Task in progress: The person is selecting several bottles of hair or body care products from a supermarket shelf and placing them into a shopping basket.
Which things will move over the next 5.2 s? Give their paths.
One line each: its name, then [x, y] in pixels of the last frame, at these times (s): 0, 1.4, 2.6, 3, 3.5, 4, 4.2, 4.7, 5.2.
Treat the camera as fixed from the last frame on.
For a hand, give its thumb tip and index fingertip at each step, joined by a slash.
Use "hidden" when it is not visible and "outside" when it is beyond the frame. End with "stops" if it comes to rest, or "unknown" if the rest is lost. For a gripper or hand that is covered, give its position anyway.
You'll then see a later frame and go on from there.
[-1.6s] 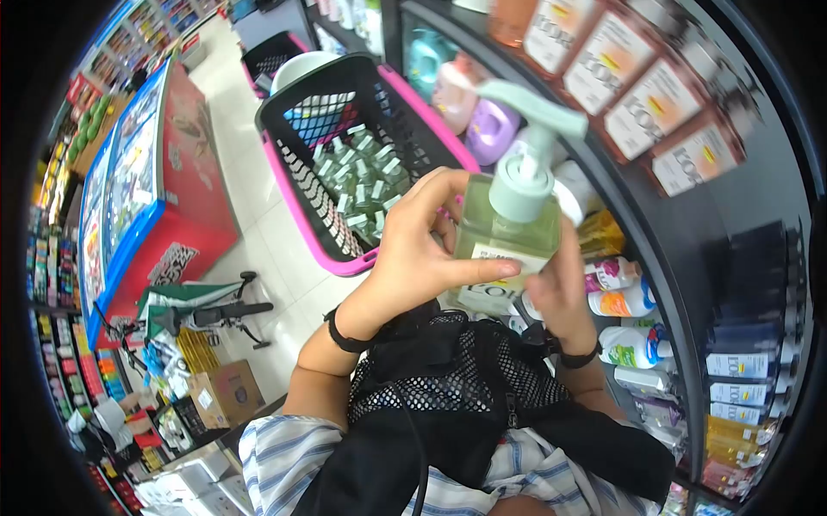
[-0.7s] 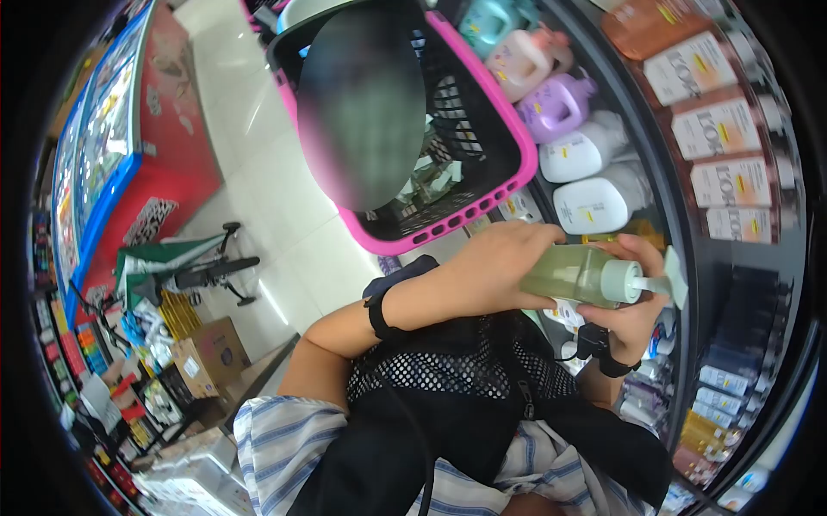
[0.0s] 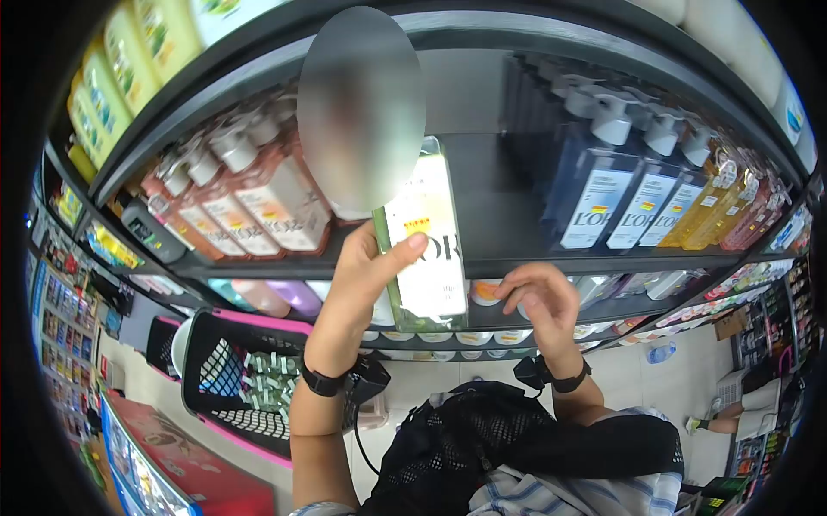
green L'Oreal pump bottle: [423, 239] [485, 100] [486, 91] stops
green L'Oreal pump bottle: hidden hidden hidden hidden [279, 374] [294, 369] [297, 370] [304, 373] [265, 363]
left hand: [423, 239]/[424, 224] [486, 107]/[460, 96] [269, 414]/[283, 430] [250, 427]/[262, 436] stops
right hand: [523, 295]/[510, 274] [518, 280]/[517, 272] [233, 357]/[232, 366] [233, 348]/[235, 351] [282, 368]/[277, 362] [296, 360]/[289, 355] [300, 370]/[285, 358] [293, 361]/[296, 360] [265, 363]/[260, 350]

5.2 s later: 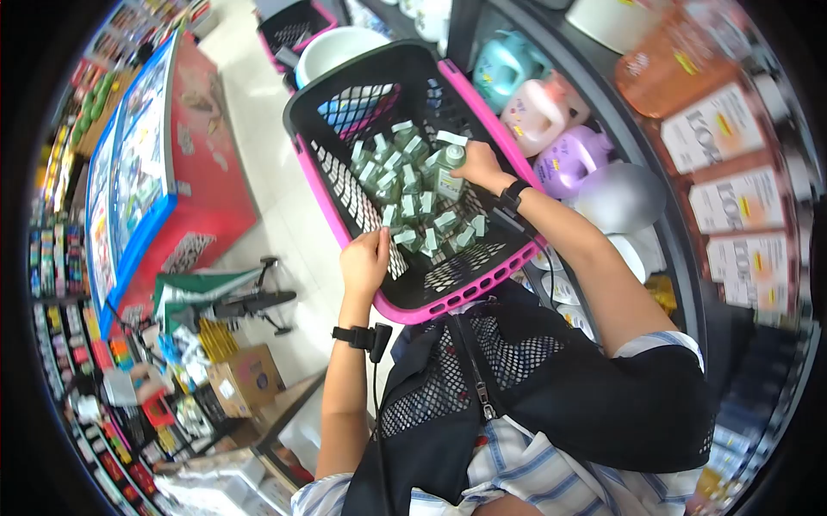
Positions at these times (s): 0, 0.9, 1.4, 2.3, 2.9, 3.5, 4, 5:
green L'Oreal pump bottle: [451, 170] [667, 395] [737, 443] [755, 401] [766, 348] [773, 332] stops
left hand: [387, 231]/[379, 248] [604, 405]/[642, 345] [710, 434]/[744, 400] [736, 400]/[758, 366] [752, 356]/[765, 333] [764, 336]/[772, 321] [767, 331]/[773, 316] [494, 278]/[489, 267]
right hand: [453, 173]/[459, 154] [687, 415]/[714, 372] [728, 459]/[759, 446] [747, 413]/[764, 417] [727, 414]/[737, 416] [719, 404]/[727, 407] [716, 404]/[722, 405] [700, 360]/[705, 360]

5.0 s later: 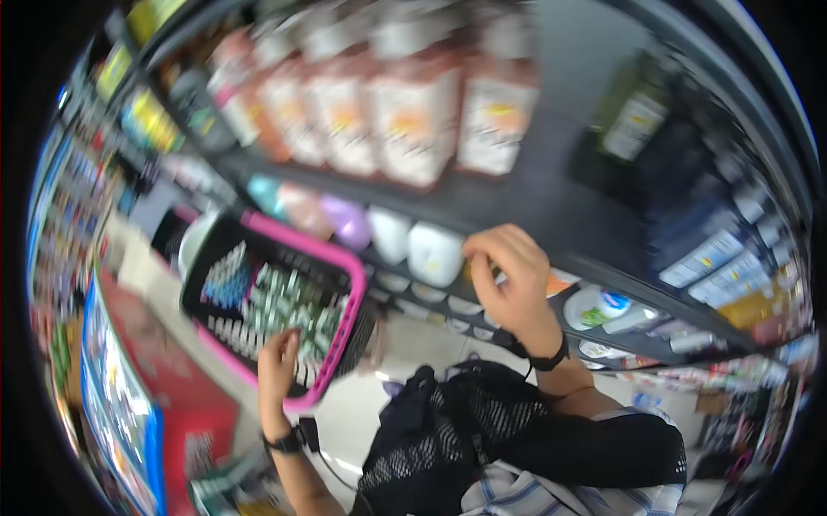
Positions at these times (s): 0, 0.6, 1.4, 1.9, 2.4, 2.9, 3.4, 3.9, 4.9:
green L'Oreal pump bottle: hidden [332, 322] [332, 322] [323, 319] [255, 296] [355, 277] [645, 200] [632, 154] [632, 150]
left hand: [297, 337]/[298, 332] [269, 353]/[273, 367] [267, 354]/[267, 365] [270, 354]/[271, 366] [268, 355]/[271, 366] [269, 357]/[274, 361] [540, 292]/[555, 233] [622, 191]/[615, 158] [628, 145]/[617, 117]
right hand: [480, 254]/[476, 250] [265, 298]/[275, 297] [313, 313]/[291, 312] [317, 311]/[301, 309] [237, 287]/[239, 273] [329, 271]/[340, 218] [666, 215]/[700, 186] [665, 208]/[699, 186] [605, 244]/[613, 231]

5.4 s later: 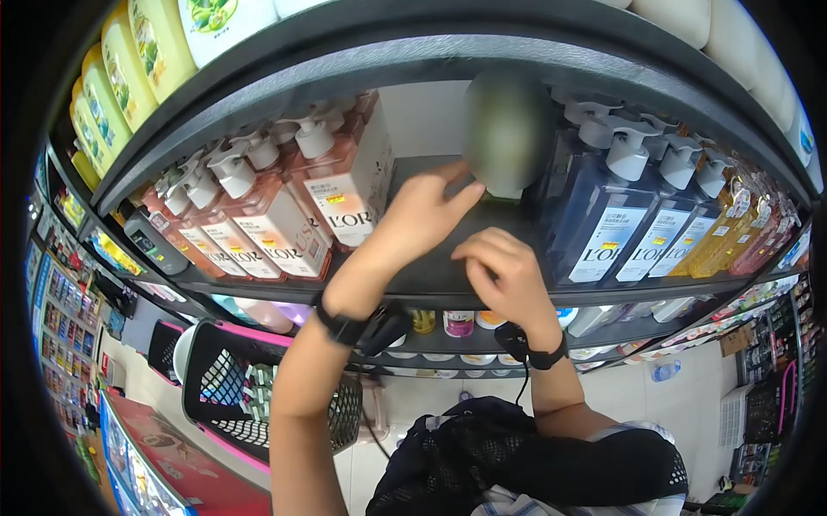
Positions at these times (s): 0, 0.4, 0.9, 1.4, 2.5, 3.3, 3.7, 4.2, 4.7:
green L'Oreal pump bottle: hidden hidden [307, 407] [307, 407] [264, 394] [284, 418] [308, 329] [481, 196] [509, 174]
left hand: [477, 193]/[469, 162] [280, 408]/[291, 407] [260, 439]/[267, 442] [265, 439]/[271, 450] [271, 437]/[271, 446] [282, 431]/[294, 418] [340, 368]/[312, 333] [485, 231]/[460, 200] [510, 204]/[495, 182]
right hand: [472, 262]/[466, 258] [397, 314]/[383, 315] [289, 414]/[285, 407] [296, 393]/[289, 386] [263, 394]/[264, 382] [262, 357]/[283, 375] [472, 314]/[464, 309] [548, 289]/[545, 284] [543, 293]/[537, 287]

